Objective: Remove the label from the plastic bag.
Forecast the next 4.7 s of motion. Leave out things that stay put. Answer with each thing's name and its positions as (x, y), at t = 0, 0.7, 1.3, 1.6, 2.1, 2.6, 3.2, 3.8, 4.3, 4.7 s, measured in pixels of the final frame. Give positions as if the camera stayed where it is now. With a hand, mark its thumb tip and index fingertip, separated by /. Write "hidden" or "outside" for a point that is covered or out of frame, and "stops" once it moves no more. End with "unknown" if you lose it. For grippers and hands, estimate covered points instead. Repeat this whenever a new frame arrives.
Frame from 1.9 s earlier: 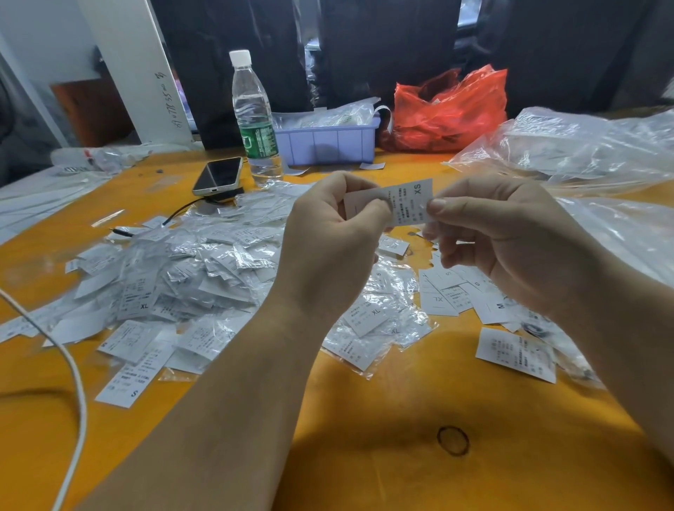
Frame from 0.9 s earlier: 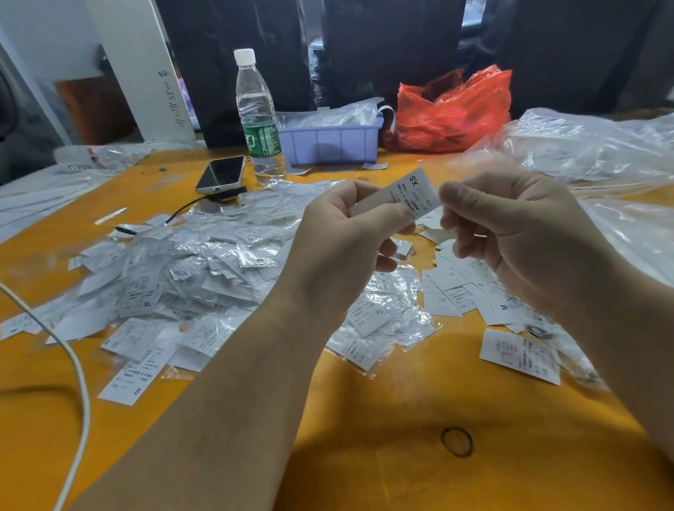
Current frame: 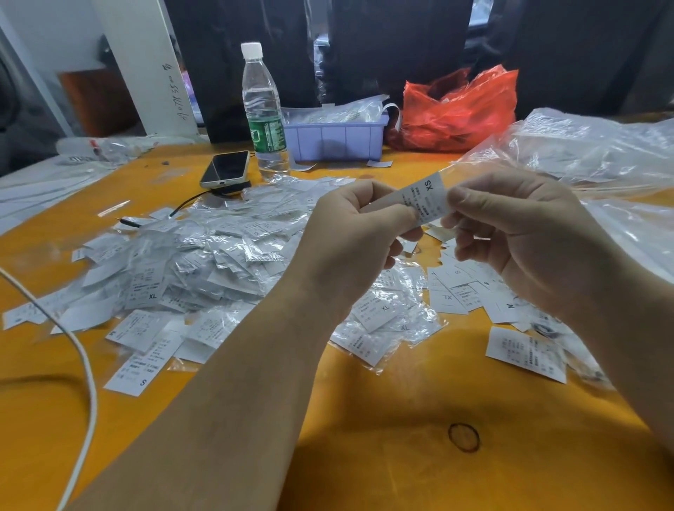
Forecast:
white XS size label: (409, 203) (425, 202) (462, 201) (452, 199) (421, 231) hidden hidden hidden hidden hidden
small clear plastic sleeve: (471, 185) (471, 190) (464, 200) (452, 199) (421, 231) hidden hidden hidden hidden hidden
white S size label: hidden hidden hidden (449, 289) (449, 289) (445, 289) (434, 251) (412, 235) (429, 244) (491, 275)
left hand: (411, 215)/(419, 213) (408, 201)/(413, 215) (416, 201)/(420, 214) (406, 199)/(413, 209) (395, 221)/(385, 235) (351, 252)/(342, 235) (456, 268)/(429, 237) (420, 239)/(415, 236) (471, 260)/(443, 220) (500, 255)/(494, 279)
right hand: (451, 196)/(442, 208) (448, 206)/(442, 217) (438, 214)/(427, 224) (445, 199)/(428, 201) (437, 209)/(434, 216) (442, 285)/(432, 257) (425, 236)/(421, 217) (424, 238)/(417, 228) (436, 248)/(433, 222) (502, 233)/(488, 213)

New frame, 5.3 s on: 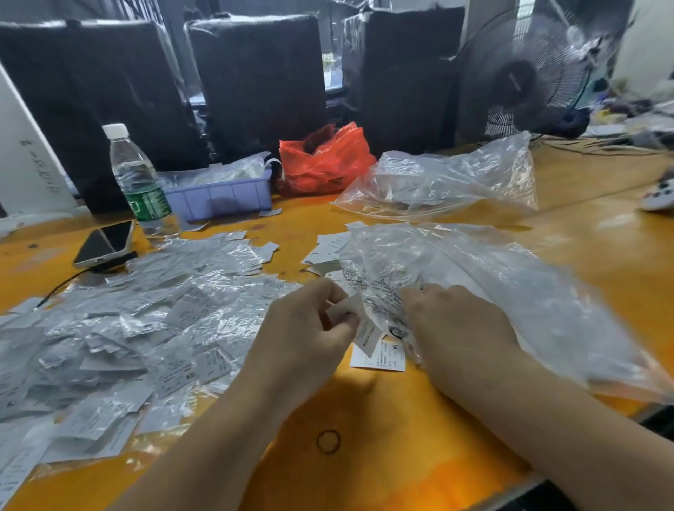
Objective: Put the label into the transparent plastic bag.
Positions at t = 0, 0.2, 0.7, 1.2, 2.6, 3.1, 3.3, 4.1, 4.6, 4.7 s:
white S size label: (357, 321) (359, 322) (353, 312) (268, 291) (272, 277) (243, 268) (236, 259) (240, 259) (240, 273) (244, 275)
small clear plastic sleeve: hidden hidden hidden (278, 266) (281, 254) (312, 243) (302, 263) (289, 303) (299, 294) (295, 291)
large clear plastic bag with black print: (505, 298) (505, 297) (502, 299) (356, 254) stops
left hand: (355, 315)/(352, 323) (352, 313)/(351, 324) (350, 304)/(347, 313) (254, 276)/(270, 273) (266, 264)/(271, 274) (247, 264)/(240, 241) (245, 260)/(223, 230) (242, 254)/(248, 246) (234, 261)/(246, 276) (236, 263)/(239, 284)
right hand: (413, 321)/(404, 290) (420, 319)/(419, 285) (418, 326)/(397, 313) (275, 257)/(277, 214) (279, 260)/(291, 259) (304, 239)/(306, 231) (287, 263)/(281, 257) (255, 302)/(247, 302) (269, 284)/(268, 288) (266, 285)/(268, 293)

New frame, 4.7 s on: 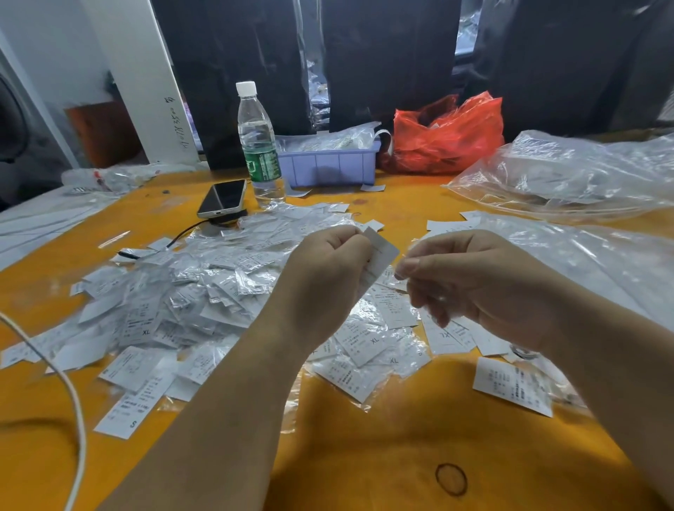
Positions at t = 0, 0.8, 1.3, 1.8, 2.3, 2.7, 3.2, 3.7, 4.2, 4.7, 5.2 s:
white S size label: (373, 259) (387, 271) (389, 271) (379, 261) (388, 269) (391, 280) (395, 275) (402, 262) (423, 293) (436, 293) (426, 298)
small clear plastic sleeve: (432, 290) (426, 286) (425, 283) (420, 268) (429, 275) (426, 280) (426, 276) (412, 264) (423, 293) (436, 293) (426, 298)
left hand: (367, 244)/(360, 267) (379, 262)/(365, 283) (378, 262)/(367, 286) (371, 257)/(377, 277) (385, 260)/(386, 288) (395, 266)/(390, 288) (389, 247)/(398, 254) (367, 234)/(371, 247) (397, 251)/(390, 253) (406, 256)/(405, 268) (396, 261)/(400, 256)
right hand: (400, 277)/(396, 285) (399, 299)/(403, 308) (406, 299)/(391, 286) (417, 284)/(380, 248) (410, 284)/(391, 279) (404, 286)/(409, 298) (406, 275)/(411, 287) (410, 271)/(400, 278) (401, 287)/(383, 292) (395, 276)/(391, 287) (397, 288)/(382, 254)

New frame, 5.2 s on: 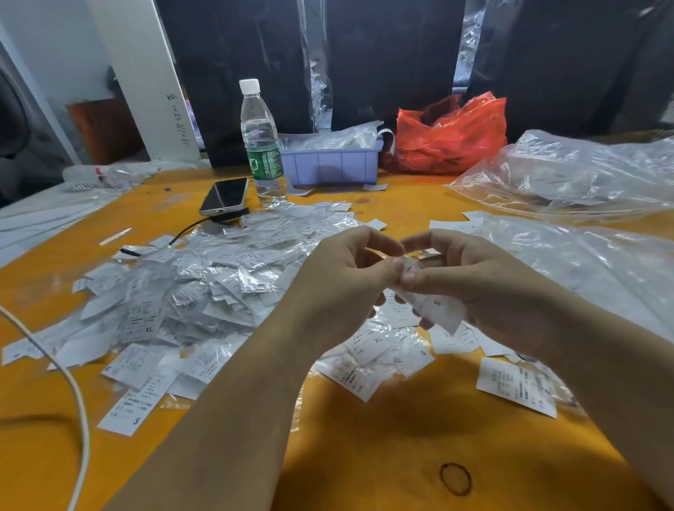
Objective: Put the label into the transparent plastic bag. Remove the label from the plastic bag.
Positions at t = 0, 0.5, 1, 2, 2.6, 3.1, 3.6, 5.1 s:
white M size label: hidden hidden (415, 281) (426, 289) (501, 308) (512, 322) (458, 280) (400, 253)
large clear plastic bag with black print: (588, 271) (588, 271) (588, 271) (588, 271) outside outside (614, 289) (614, 289)
left hand: (401, 261)/(405, 255) (340, 251)/(334, 234) (402, 277)/(398, 267) (409, 292)/(432, 279) (476, 308)/(493, 274) (486, 322)/(511, 333) (444, 297)/(466, 275) (379, 255)/(399, 245)
right hand: (403, 287)/(386, 254) (433, 306)/(422, 286) (435, 276)/(408, 257) (449, 262)/(423, 259) (611, 347)/(563, 330) (604, 362)/(577, 338) (566, 289)/(569, 233) (442, 218)/(450, 236)

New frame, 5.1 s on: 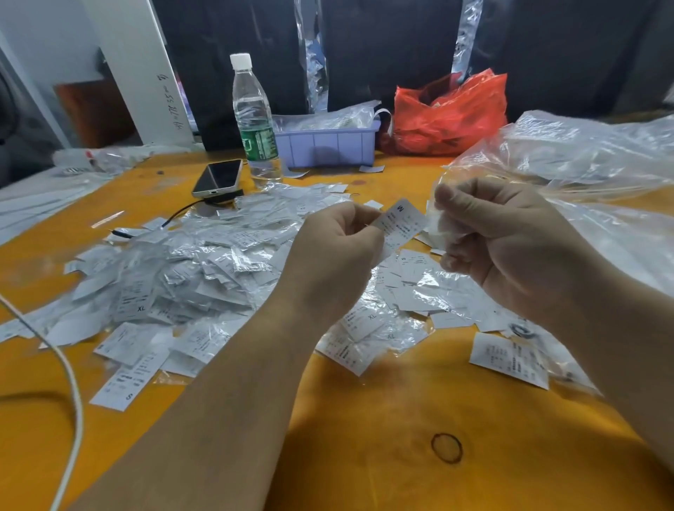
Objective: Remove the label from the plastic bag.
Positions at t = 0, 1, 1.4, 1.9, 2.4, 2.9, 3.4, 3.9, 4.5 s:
white M size label: (394, 229) (371, 215) (388, 218) (394, 229) (382, 219) (393, 235) (407, 249) (415, 227) (437, 238)
small clear plastic sleeve: (448, 218) (457, 227) (451, 247) (447, 236) (446, 255) (455, 240) (450, 240) (443, 229) (437, 238)
left hand: (373, 231)/(393, 220) (353, 209)/(352, 234) (367, 214)/(365, 239) (374, 220)/(365, 247) (361, 213)/(351, 239) (373, 227)/(362, 251) (391, 238)/(386, 262) (364, 227)/(376, 233) (389, 226)/(395, 234)
right hand: (437, 189)/(445, 208) (438, 234)/(422, 225) (435, 260)/(413, 247) (436, 242)/(445, 239) (436, 267)/(397, 258) (435, 239)/(422, 218) (421, 258)/(420, 225) (439, 228)/(437, 208) (432, 235)/(426, 211)

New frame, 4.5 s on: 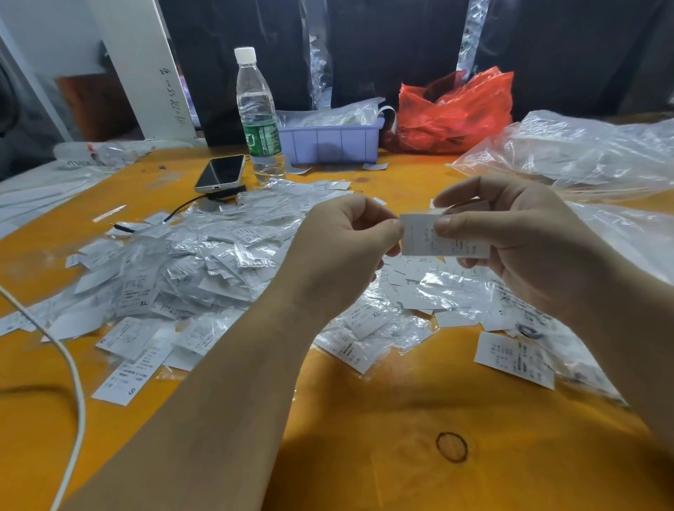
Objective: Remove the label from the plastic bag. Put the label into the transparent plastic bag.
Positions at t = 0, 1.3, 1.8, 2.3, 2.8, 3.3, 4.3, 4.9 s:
white M size label: (444, 236) (363, 292) hidden hidden hidden hidden hidden hidden
small clear plastic sleeve: (444, 236) (363, 292) hidden hidden hidden hidden hidden hidden
white printed size label: hidden hidden hidden hidden hidden hidden (408, 219) (368, 191)
small clear plastic sleeve: hidden hidden hidden hidden (436, 258) (442, 243) (433, 267) (431, 250)
left hand: (396, 223)/(401, 231) (349, 242)/(358, 251) (394, 273)/(401, 261) (412, 280)/(414, 265) (412, 286)/(404, 276) (420, 264)/(423, 267) (409, 218)/(416, 227) (370, 186)/(381, 196)
right hand: (440, 232)/(433, 209) (453, 257)/(421, 236) (422, 295)/(420, 289) (429, 277)/(420, 283) (445, 251)/(432, 259) (453, 239)/(430, 243) (397, 283)/(385, 259) (415, 249)/(410, 259)

